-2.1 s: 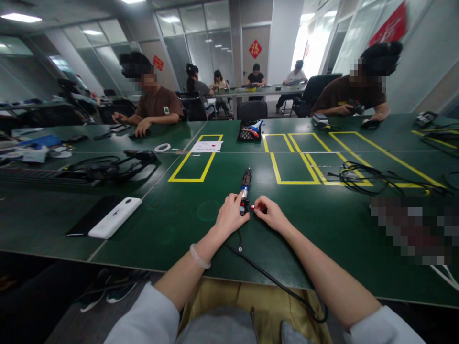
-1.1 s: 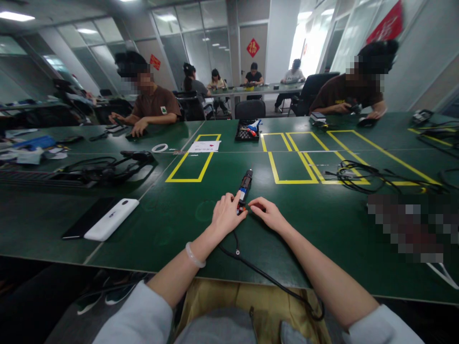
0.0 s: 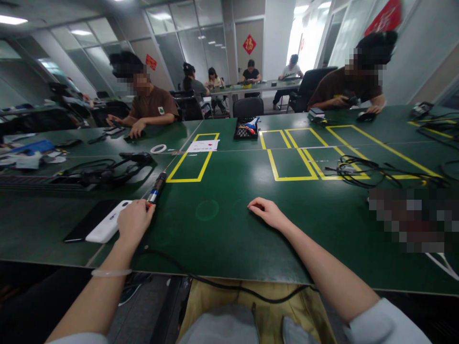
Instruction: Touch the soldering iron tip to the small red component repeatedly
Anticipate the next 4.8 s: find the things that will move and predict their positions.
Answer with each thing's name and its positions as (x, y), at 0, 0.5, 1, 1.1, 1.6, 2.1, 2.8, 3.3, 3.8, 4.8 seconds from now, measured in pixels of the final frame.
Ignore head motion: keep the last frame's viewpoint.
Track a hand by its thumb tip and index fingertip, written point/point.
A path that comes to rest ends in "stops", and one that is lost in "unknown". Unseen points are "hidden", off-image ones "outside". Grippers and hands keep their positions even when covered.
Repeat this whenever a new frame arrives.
black corded soldering iron with blue label: (154, 193) (155, 195) (155, 195) (155, 195) (155, 195) (155, 195) (155, 195) (163, 194) (170, 193) (245, 190)
left hand: (157, 205)/(151, 205) (249, 199)/(250, 195) (252, 203)/(250, 205) (253, 205)/(250, 204) stops

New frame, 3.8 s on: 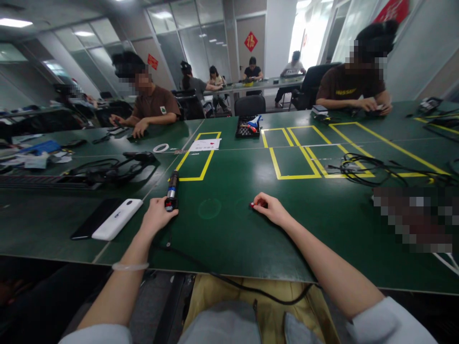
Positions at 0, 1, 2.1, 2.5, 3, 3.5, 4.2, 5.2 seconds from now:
black corded soldering iron with blue label: (171, 191) (246, 188) (204, 190) (159, 193) (153, 193) stops
left hand: (177, 210)/(170, 201) (251, 212)/(246, 192) (205, 207)/(198, 192) (163, 208)/(153, 197) (175, 196)/(173, 196) (255, 200)/(255, 195) (254, 207)/(251, 201) (159, 208)/(151, 201)

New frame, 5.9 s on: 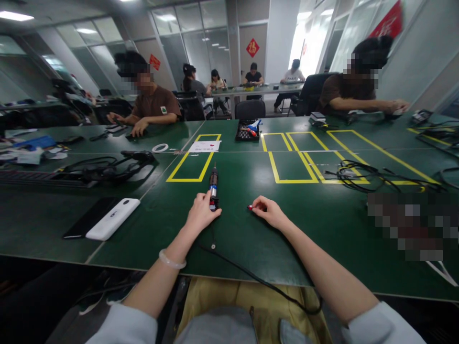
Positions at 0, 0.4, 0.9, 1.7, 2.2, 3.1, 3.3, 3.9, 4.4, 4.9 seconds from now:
black corded soldering iron with blue label: (214, 189) (248, 190) (248, 191) (184, 192) (153, 192) (153, 194) (153, 194) (153, 194) (155, 192) (169, 191)
left hand: (220, 210)/(213, 194) (252, 214)/(247, 194) (255, 211)/(247, 192) (185, 208)/(177, 195) (152, 207)/(146, 198) (256, 205)/(251, 205) (252, 199)/(251, 203) (255, 209)/(252, 203) (161, 206)/(151, 197) (175, 210)/(168, 202)

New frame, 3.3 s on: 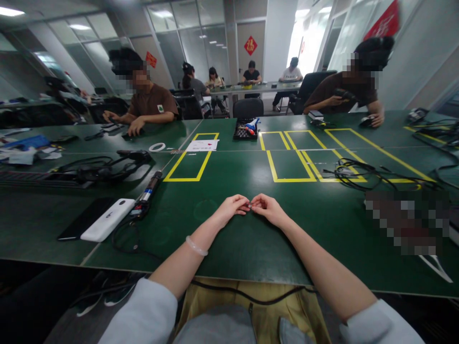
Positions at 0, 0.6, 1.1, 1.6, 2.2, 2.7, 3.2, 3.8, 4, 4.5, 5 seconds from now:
black corded soldering iron with blue label: (148, 194) (148, 194) (150, 192) (165, 191) (246, 190) (247, 190) (234, 191) (159, 191) stops
left hand: (249, 199)/(248, 203) (253, 208)/(249, 203) (157, 207)/(147, 197) (172, 210)/(164, 202) (251, 216)/(247, 194) (254, 215)/(248, 194) (237, 211)/(232, 192) (160, 204)/(152, 194) (157, 204)/(149, 197) (217, 192)/(219, 194) (251, 203)/(248, 206)

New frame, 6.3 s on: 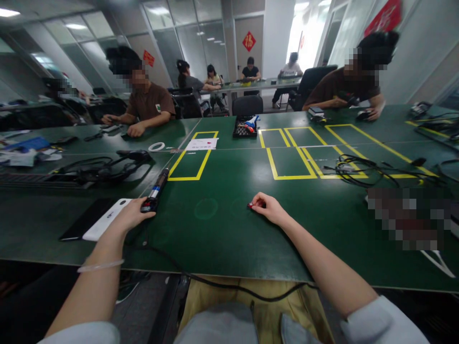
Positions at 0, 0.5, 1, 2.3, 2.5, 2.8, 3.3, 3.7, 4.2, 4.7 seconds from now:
black corded soldering iron with blue label: (179, 189) (197, 188) (245, 188) (196, 190) (173, 191) (152, 194) stops

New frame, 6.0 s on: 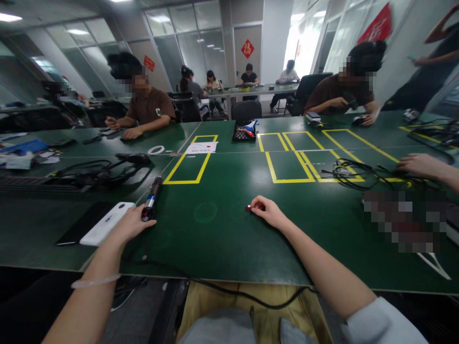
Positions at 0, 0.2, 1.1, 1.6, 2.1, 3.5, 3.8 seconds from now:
black corded soldering iron with blue label: (151, 200) (159, 197) (247, 191) (247, 191) (230, 192) (148, 198) (148, 198)
left hand: (157, 219)/(150, 208) (169, 214)/(159, 206) (251, 214)/(246, 198) (252, 209)/(245, 193) (232, 212)/(225, 194) (172, 203)/(170, 205) (237, 201)/(238, 201)

